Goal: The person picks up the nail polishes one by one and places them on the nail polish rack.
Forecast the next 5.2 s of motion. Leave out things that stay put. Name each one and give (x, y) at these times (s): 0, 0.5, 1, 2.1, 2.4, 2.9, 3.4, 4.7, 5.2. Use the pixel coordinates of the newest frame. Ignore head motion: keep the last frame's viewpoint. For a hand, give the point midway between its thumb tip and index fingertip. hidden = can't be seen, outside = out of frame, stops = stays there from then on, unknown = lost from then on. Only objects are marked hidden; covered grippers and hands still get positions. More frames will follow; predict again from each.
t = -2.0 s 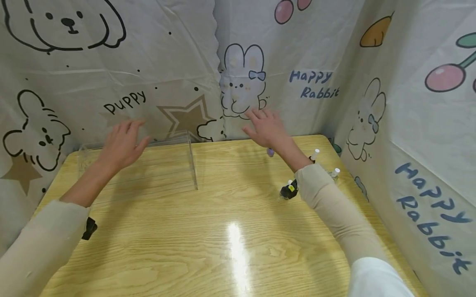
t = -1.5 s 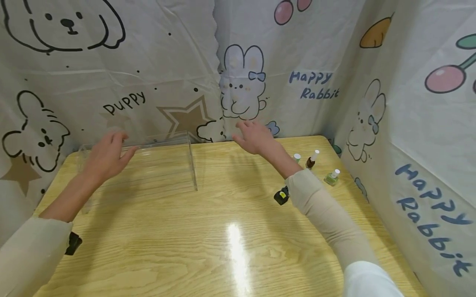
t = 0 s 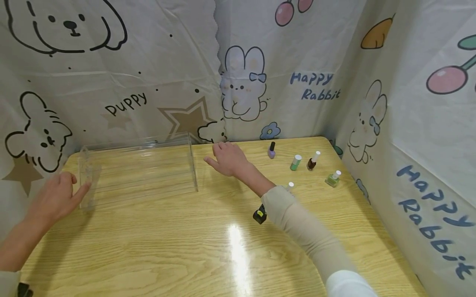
clear acrylic nail polish rack: (139, 171) (139, 171) (139, 171) (139, 171) (139, 171) (139, 171) (139, 171) (160, 161) (175, 156)
left hand: (86, 183) (86, 189) (84, 194) (91, 196) (92, 198) (88, 199) (89, 197) (110, 184) (125, 178)
right hand: (212, 158) (202, 169) (197, 173) (194, 176) (195, 177) (197, 176) (198, 174) (218, 166) (230, 164)

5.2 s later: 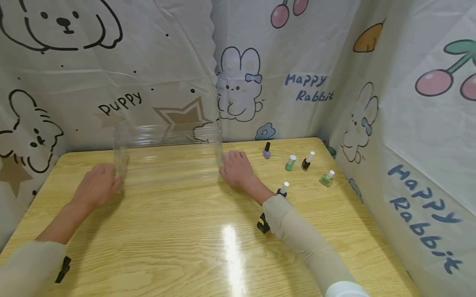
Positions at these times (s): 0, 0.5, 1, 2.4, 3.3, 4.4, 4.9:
clear acrylic nail polish rack: (170, 156) (182, 155) (188, 154) (198, 152) stops
left hand: (119, 178) (132, 176) (140, 174) (153, 170) stops
right hand: (226, 164) (236, 164) (241, 163) (249, 162) (249, 162) (249, 147) (259, 148)

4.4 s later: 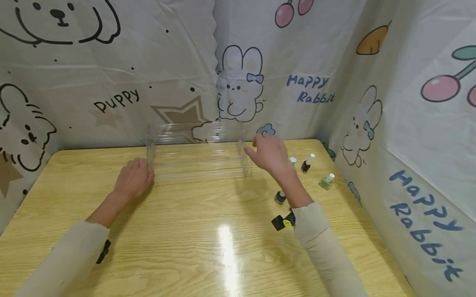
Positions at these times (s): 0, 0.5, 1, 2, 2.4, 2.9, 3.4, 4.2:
navy nail polish with white cap: (280, 196) (280, 196) (280, 196) (280, 196) (280, 196) (282, 194) (282, 194) (279, 183)
right hand: (249, 149) (260, 150) (278, 155) (281, 190) (282, 194) (283, 194) (280, 192) (278, 180)

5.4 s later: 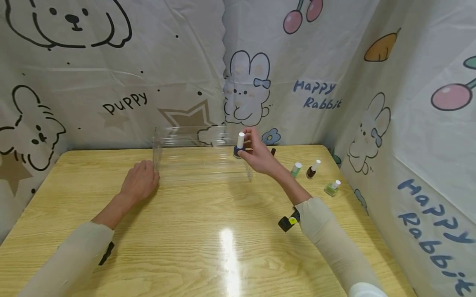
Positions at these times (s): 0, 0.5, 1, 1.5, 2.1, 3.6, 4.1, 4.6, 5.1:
navy nail polish with white cap: (239, 146) (219, 132) (199, 123) (182, 121) (178, 122) (172, 126) stops
right hand: (240, 143) (219, 130) (199, 122) (182, 119) (179, 120) (173, 124) (180, 120) (191, 110) (215, 106)

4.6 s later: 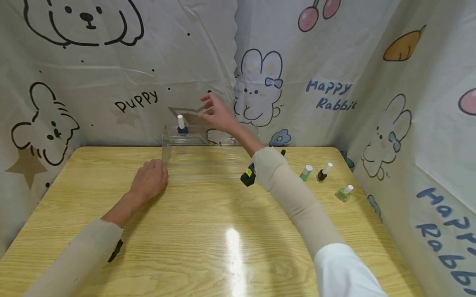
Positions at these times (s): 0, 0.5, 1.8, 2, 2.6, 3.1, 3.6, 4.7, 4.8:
right hand: (201, 109) (225, 106) (280, 125) (287, 129) (301, 146) (306, 154) (309, 161) (305, 168) (305, 169)

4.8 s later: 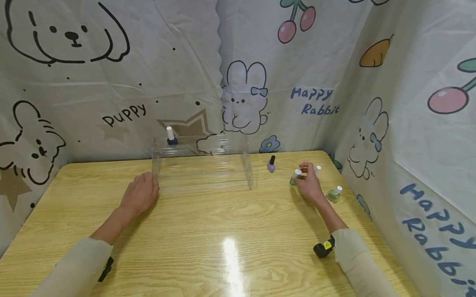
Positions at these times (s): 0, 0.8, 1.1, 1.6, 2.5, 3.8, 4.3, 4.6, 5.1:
mint green nail polish with white cap: (295, 177) (294, 173) (290, 163) (282, 148) (245, 131) (218, 124) (206, 128) (203, 131) (202, 135)
right hand: (295, 172) (293, 167) (289, 158) (281, 144) (244, 127) (216, 119) (205, 124) (202, 127) (201, 131)

